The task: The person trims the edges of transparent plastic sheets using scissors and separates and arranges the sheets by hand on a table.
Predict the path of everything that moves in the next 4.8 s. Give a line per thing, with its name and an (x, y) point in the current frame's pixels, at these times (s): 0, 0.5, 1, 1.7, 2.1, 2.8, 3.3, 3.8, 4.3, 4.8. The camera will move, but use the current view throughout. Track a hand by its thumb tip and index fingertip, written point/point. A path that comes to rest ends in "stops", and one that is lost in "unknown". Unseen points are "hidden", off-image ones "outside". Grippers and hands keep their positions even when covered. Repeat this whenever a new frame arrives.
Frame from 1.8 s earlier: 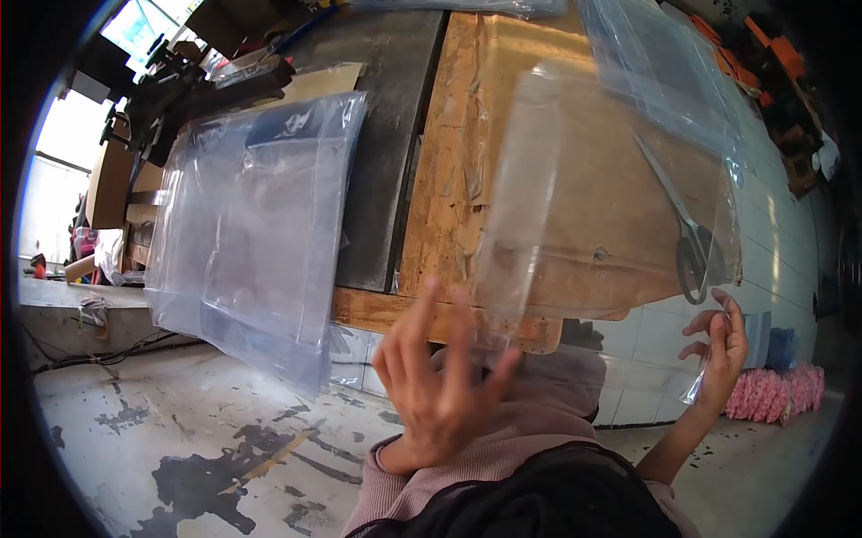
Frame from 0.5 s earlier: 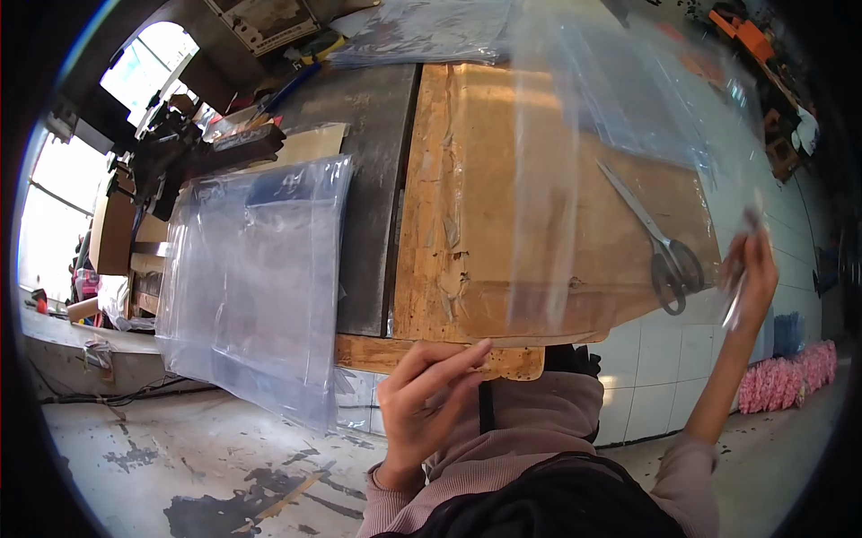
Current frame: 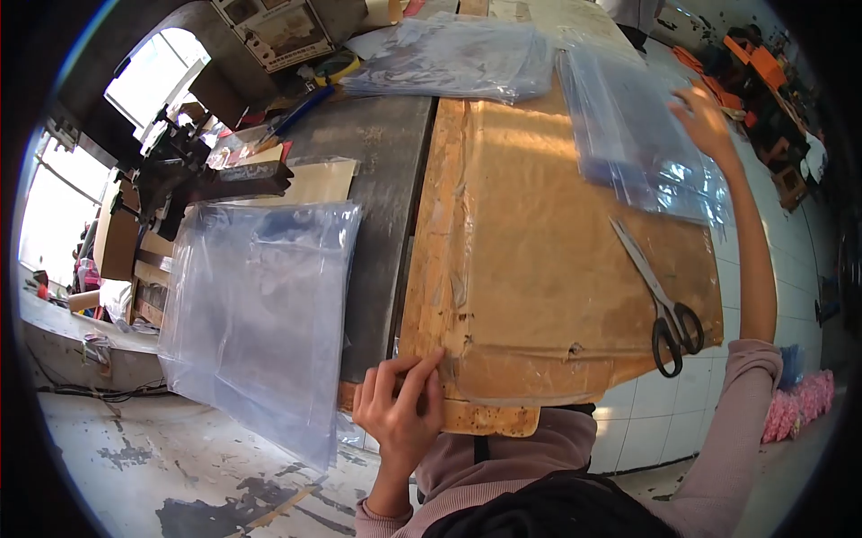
transparent plastic sheet: (451, 58) (451, 58) (437, 55) (567, 214) (551, 300) (557, 315) (561, 292) (534, 291) (534, 284) (508, 275)
left hand: (427, 372)/(435, 353) (422, 375)/(431, 353) (421, 377)/(431, 356) (406, 386)/(374, 340) (455, 390)/(413, 364) (425, 408)/(424, 402) (496, 428)/(504, 417) (596, 436)/(570, 375) (587, 425)/(590, 368) (559, 346)/(583, 279)
right hand: (674, 104)/(679, 89) (486, 90)/(486, 77) (490, 74)/(483, 70) (707, 105)/(704, 109) (708, 268)/(700, 248) (688, 370)/(693, 343) (687, 367)/(690, 342) (586, 395)/(599, 358) (607, 384)/(614, 353) (586, 398)/(589, 367)

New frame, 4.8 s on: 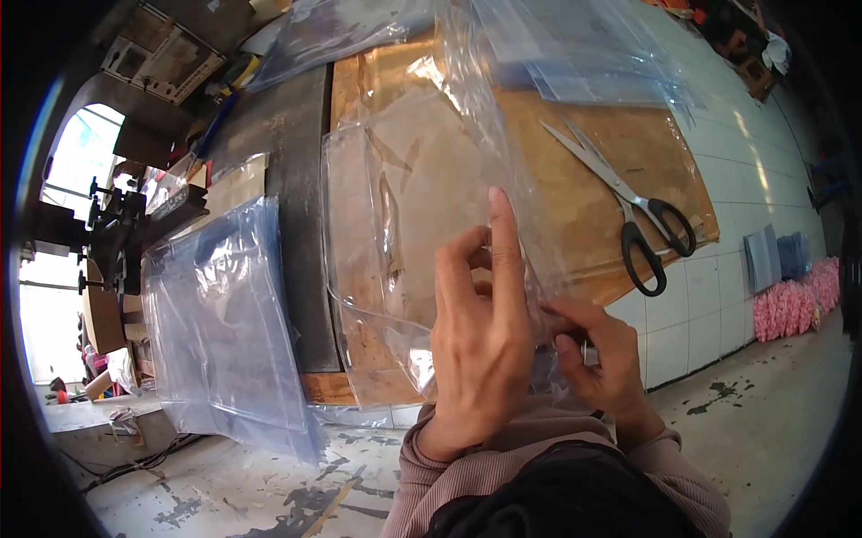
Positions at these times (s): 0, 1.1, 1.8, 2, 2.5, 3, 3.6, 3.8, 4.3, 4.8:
transparent plastic sheet: (431, 215) (432, 214) (481, 236) (515, 209) (562, 27) (562, 27) (562, 27) hidden hidden hidden
transparent plastic sheet: hidden hidden hidden hidden (305, 21) (299, 22) outside (483, 198) (531, 271) (481, 246)
left hand: (504, 281)/(496, 193) (467, 277)/(462, 251) (371, 364)/(364, 339) (378, 377)/(375, 356) (407, 371)/(410, 353) (411, 391)/(417, 374) (400, 379)/(408, 371) (393, 434)/(382, 374) (408, 444)/(375, 380) (406, 402)/(373, 376)
right hand: (561, 335)/(552, 299) (545, 358)/(523, 337) (615, 331)/(634, 268) (694, 278)/(690, 214) (678, 14)/(684, 4) (379, 36)/(384, 20) outside (629, 2)/outside (721, 248)/(720, 221) (611, 315)/(615, 271)

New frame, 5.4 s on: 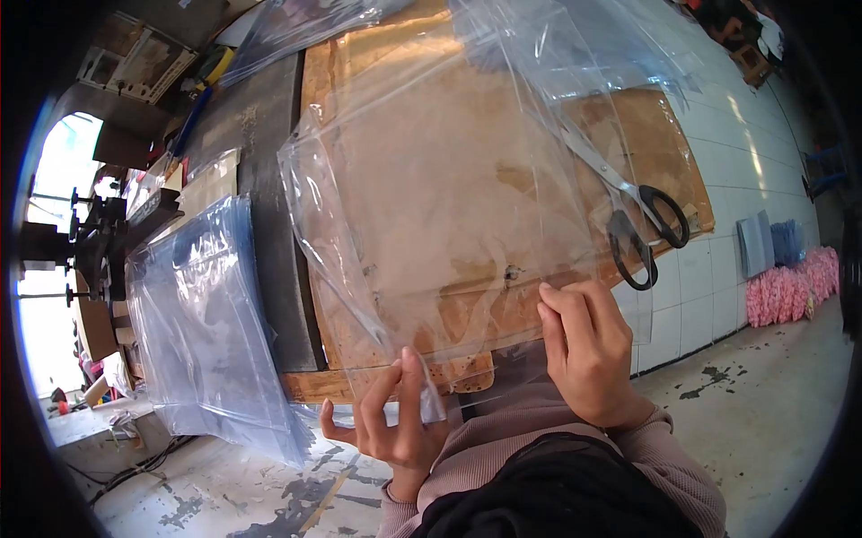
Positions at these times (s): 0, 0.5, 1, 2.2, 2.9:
transparent plastic sheet: (465, 229) (434, 231) (436, 243) (455, 241) (357, 245)
left hand: (416, 378)/(404, 356) (431, 376)/(428, 348) (454, 385)/(432, 349) (366, 432)/(339, 388) (460, 412)/(404, 414)
right hand: (548, 307)/(548, 291) (545, 303)/(545, 289) (601, 323)/(586, 309) (630, 339)/(626, 320) (540, 335)/(550, 327)

